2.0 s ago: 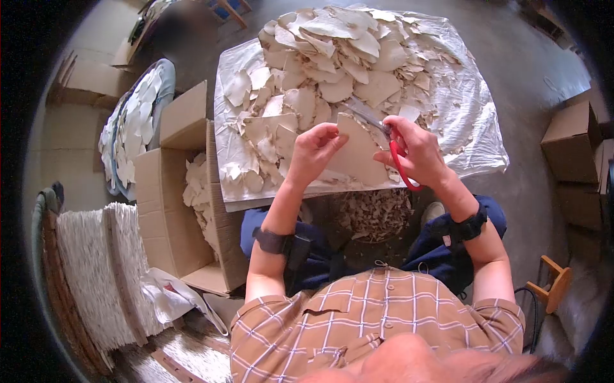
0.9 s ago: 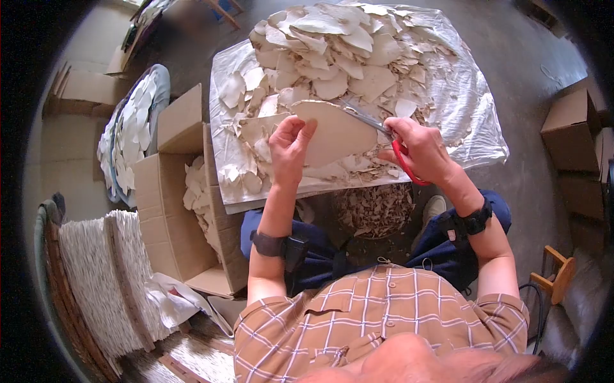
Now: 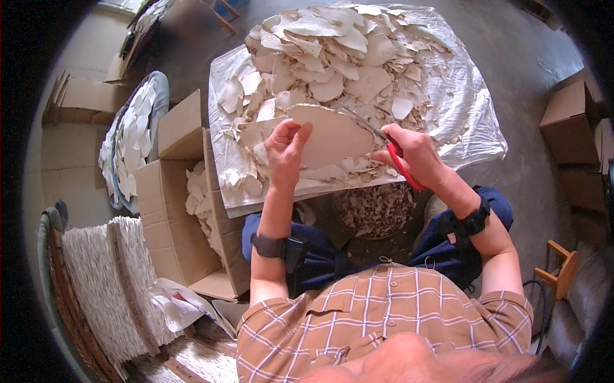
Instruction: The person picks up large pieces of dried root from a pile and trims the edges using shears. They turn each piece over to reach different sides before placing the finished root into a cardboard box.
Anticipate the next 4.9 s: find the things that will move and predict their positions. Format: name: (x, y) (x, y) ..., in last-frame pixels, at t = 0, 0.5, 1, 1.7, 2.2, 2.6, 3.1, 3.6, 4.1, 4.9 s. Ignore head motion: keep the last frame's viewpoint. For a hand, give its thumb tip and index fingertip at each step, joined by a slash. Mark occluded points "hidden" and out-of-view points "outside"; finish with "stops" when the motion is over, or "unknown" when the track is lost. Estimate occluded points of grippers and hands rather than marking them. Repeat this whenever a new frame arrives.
red-handled shears: (387, 141) (387, 144) (386, 147) (391, 144) (398, 125) (379, 133) (395, 113) (409, 116) (401, 113) (394, 119)
large oval dried root slice: (329, 135) (336, 142) (344, 148) (313, 135) (298, 117) (286, 105) hidden hidden hidden hidden
angular blemished dried root slice: (255, 133) (255, 133) (255, 133) (255, 133) (255, 133) (255, 133) (255, 133) (266, 133) (216, 115) (355, 116)
left hand: (308, 127)/(306, 121) (318, 133)/(316, 129) (326, 140)/(325, 136) (286, 122)/(288, 121) (282, 114)/(285, 111) (268, 117)/(273, 110) (236, 133)/(236, 128) (283, 141)/(264, 122) (235, 126)/(233, 134) (350, 116)/(354, 107)
right hand: (377, 159)/(388, 136) (380, 164)/(388, 134) (377, 164)/(388, 138) (384, 160)/(391, 132) (381, 134)/(387, 131) (369, 141)/(379, 132) (384, 109)/(384, 120) (400, 115)/(400, 123) (388, 117)/(391, 118) (379, 134)/(387, 108)

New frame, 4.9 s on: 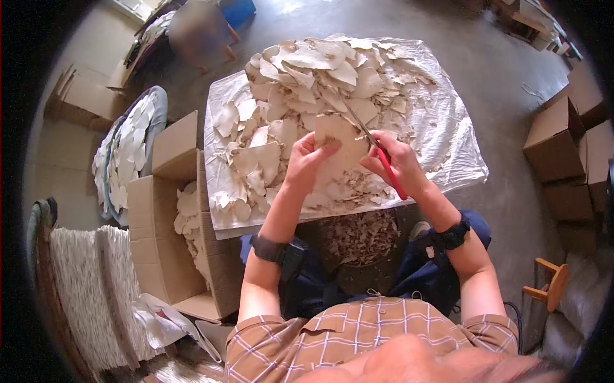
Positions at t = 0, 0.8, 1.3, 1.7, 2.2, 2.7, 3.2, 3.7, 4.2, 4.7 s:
red-handled shears: (376, 147) (389, 156) (376, 161) (371, 169) (373, 166) (374, 180) (365, 189) (369, 170) (369, 174) (359, 184)
angular blemished dried root slice: (339, 142) (344, 157) (336, 162) (331, 166) (337, 174) (331, 180) (321, 190) (299, 167) (316, 168) (286, 160)
left hand: (337, 145)/(341, 137) (335, 149)/(335, 138) (326, 150)/(326, 140) (328, 154)/(326, 143) (345, 164)/(341, 149) (339, 178)/(337, 165) (331, 193)/(332, 178) (292, 144)/(294, 132) (308, 140)/(308, 130) (269, 136)/(279, 127)
right hand: (362, 161)/(371, 138) (375, 175)/(386, 144) (370, 185)/(378, 151) (363, 185)/(373, 162) (365, 184)/(378, 157) (367, 195)/(376, 171) (357, 202)/(368, 183) (357, 181)/(370, 160) (357, 186)/(367, 168) (349, 198)/(361, 175)

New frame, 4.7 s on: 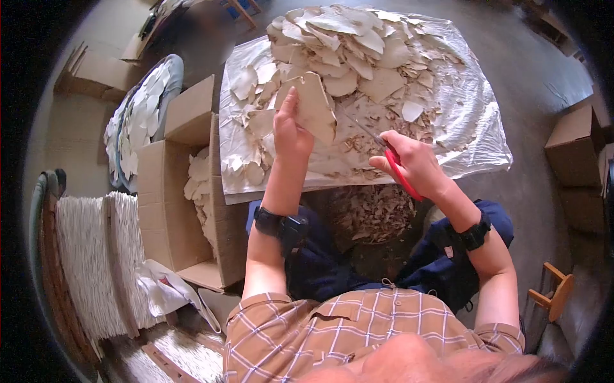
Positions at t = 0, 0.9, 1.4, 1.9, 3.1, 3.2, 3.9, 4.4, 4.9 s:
red-handled shears: (385, 146) (387, 138) (384, 139) (385, 141) (404, 117) (410, 119) (445, 141) stops
angular blemished dried root slice: (309, 106) (310, 96) (320, 96) (313, 93) (340, 108) (335, 112) (373, 138) (351, 131) (357, 119)
left hand: (289, 92)/(300, 84) (299, 93)/(304, 88) (310, 98)/(310, 91) (305, 98)/(304, 87) (333, 103)/(331, 92) (333, 105)/(333, 96) (371, 147)/(371, 136) (338, 129)/(343, 116) (354, 123)/(356, 109)
right hand: (373, 162)/(386, 140) (369, 147)/(381, 143) (368, 150)/(386, 134) (368, 154)/(387, 137) (398, 126)/(406, 113) (412, 127)/(417, 114) (384, 130)/(382, 130) (376, 126)/(374, 123) (384, 124)/(380, 127)

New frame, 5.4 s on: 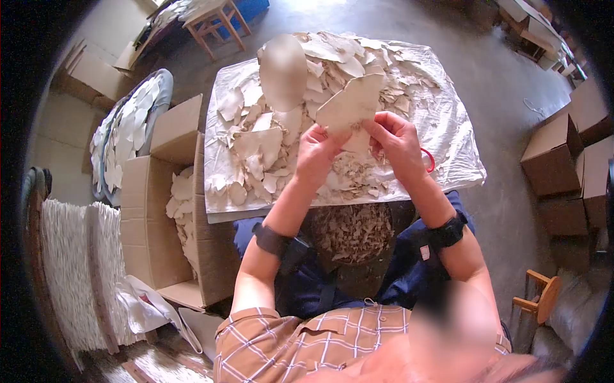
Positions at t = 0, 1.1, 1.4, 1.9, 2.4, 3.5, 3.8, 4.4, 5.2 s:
angular blemished dried root slice: (351, 110) (359, 120) (360, 116) (362, 120) (356, 120) (355, 123) (353, 117) (348, 124) (365, 138)
left hand: (346, 131)/(347, 124) (350, 141)/(355, 139) (349, 134)/(352, 131) (348, 134)/(352, 135) (344, 136)/(345, 131) (344, 135)/(342, 131) (343, 135)/(341, 129) (338, 136)/(332, 127) (334, 130)/(347, 136)
right hand: (365, 125)/(362, 129) (365, 131)/(364, 139) (363, 127)/(361, 133) (362, 133)/(362, 136) (356, 137)/(353, 138) (357, 139)/(353, 144) (358, 136)/(351, 136) (349, 141)/(345, 141) (355, 158)/(355, 147)

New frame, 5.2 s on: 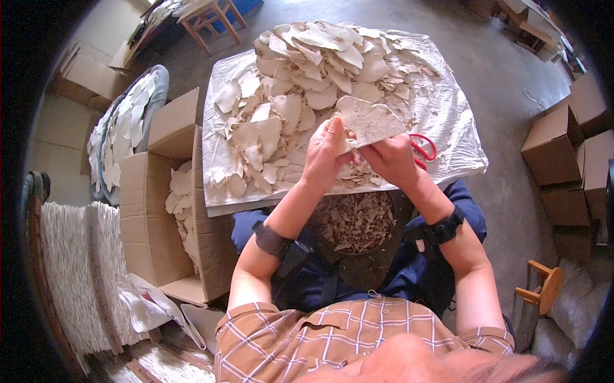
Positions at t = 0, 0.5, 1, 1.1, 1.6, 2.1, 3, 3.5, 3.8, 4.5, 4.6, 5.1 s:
angular blemished dried root slice: (367, 124) (368, 114) (375, 125) (377, 131) (345, 122) (165, 142) hidden hidden hidden hidden hidden hidden
small dried root slice: hidden hidden hidden hidden hidden hidden (248, 144) (338, 145) (352, 149) (354, 155) (348, 145) (352, 145)
left hand: (335, 116)/(348, 122) (334, 112)/(344, 117) (345, 119)/(352, 125) (343, 122)/(357, 128) (309, 123)/(314, 116) (184, 154)/(185, 156) (258, 152)/(251, 148) (347, 154)/(342, 155) (347, 134)/(353, 133) (355, 146)/(358, 135) (352, 141)/(355, 131) (354, 150)/(360, 146)
right hand: (358, 145)/(357, 133) (362, 142)/(359, 154) (363, 134)/(359, 130) (365, 135)/(357, 133) (383, 117)/(380, 120) (381, 121)/(381, 111) (392, 122)/(388, 116) (346, 141)/(343, 145) (372, 118)/(363, 125) (363, 141)/(365, 150) (365, 132)/(367, 142) (365, 132)/(360, 127)

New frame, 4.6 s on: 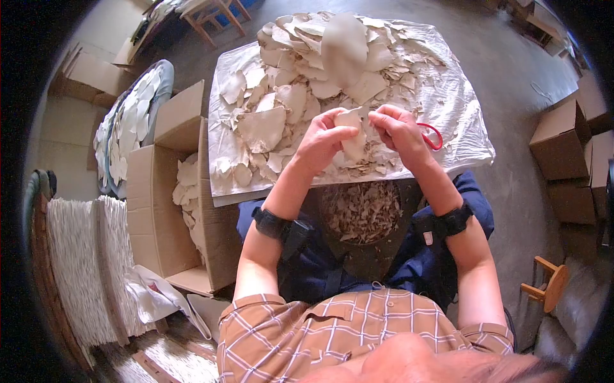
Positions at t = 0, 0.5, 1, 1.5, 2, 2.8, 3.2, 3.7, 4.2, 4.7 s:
small dried root slice: (351, 132) (355, 132) (333, 122) (290, 115) hidden hidden hidden hidden hidden hidden
broad fan-shaped dried root slice: (262, 126) (262, 126) (262, 126) (262, 126) (262, 126) (261, 124) (256, 94) (386, 94) (399, 77) (379, 113)
left hand: (355, 128)/(358, 118) (357, 137)/(363, 134) (337, 115)/(344, 114) (279, 116)/(282, 115) (225, 149)/(217, 144) (244, 122)/(238, 122) (238, 104)/(233, 103) (348, 116)/(357, 110) (360, 108)/(357, 103) (353, 112)/(357, 105)
right hand: (368, 120)/(371, 129) (368, 119)/(363, 114) (394, 106)/(384, 107) (367, 116)/(363, 118) (381, 110)/(377, 111) (377, 110)/(382, 92) (375, 103)/(376, 97) (389, 101)/(385, 95) (407, 91)/(409, 77) (407, 89)/(413, 72)

